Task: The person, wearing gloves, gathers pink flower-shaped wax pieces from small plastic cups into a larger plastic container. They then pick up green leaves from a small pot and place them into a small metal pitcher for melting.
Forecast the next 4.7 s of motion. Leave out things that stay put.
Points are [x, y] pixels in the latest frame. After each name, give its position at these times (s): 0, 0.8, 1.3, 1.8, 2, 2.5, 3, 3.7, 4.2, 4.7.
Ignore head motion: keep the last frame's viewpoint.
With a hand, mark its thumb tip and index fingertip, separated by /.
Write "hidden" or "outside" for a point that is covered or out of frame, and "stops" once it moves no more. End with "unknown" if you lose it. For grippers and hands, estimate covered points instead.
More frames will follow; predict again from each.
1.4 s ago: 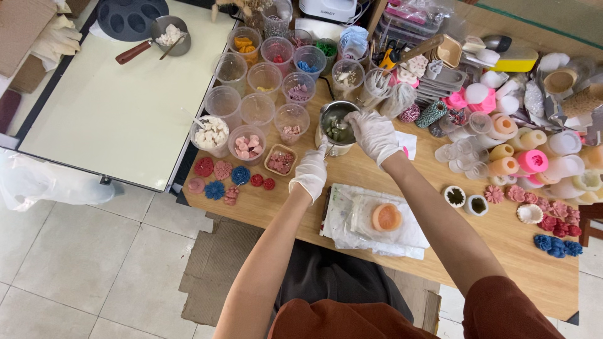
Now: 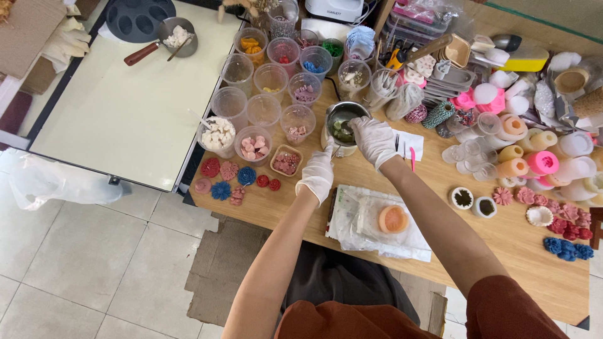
right hand: [353, 126]/[353, 124] [361, 120]/[363, 122] [361, 119]/[361, 122] [362, 118]/[359, 119] [364, 117]/[361, 117] [361, 116]/[361, 118] [361, 117]/[364, 119] [356, 116]/[357, 119] stops

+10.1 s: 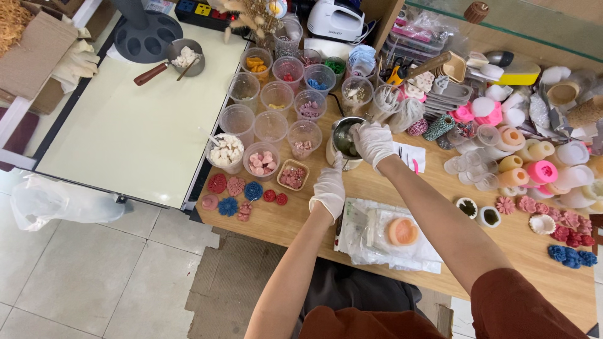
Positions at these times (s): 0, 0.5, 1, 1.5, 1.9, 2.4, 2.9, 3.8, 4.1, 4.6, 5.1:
right hand: [353, 132]/[358, 134] [365, 123]/[370, 126] [362, 126]/[366, 126] [355, 127]/[360, 128] [354, 125]/[358, 129] [350, 130]/[356, 132] [354, 133]/[356, 133] [354, 138]/[357, 137] [352, 133]/[355, 131] [354, 129]/[361, 132] [360, 138]/[370, 140]

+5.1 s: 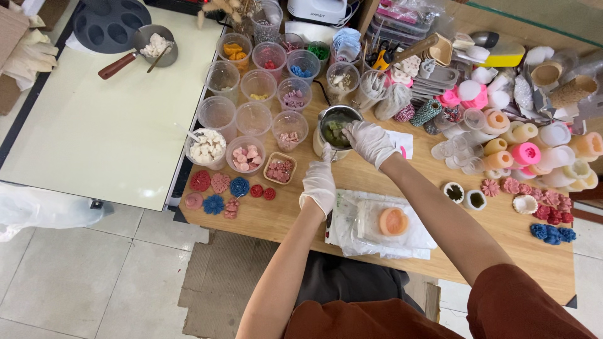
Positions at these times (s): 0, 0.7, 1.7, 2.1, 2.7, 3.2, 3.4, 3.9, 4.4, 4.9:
right hand: [345, 129]/[355, 130] [341, 122]/[347, 122] [341, 132]/[343, 130] [344, 132]/[348, 128] [345, 127]/[348, 124] [343, 129]/[345, 125] [339, 131]/[342, 128] [344, 131]/[350, 130] [342, 130]/[345, 127] [345, 123]/[347, 122]

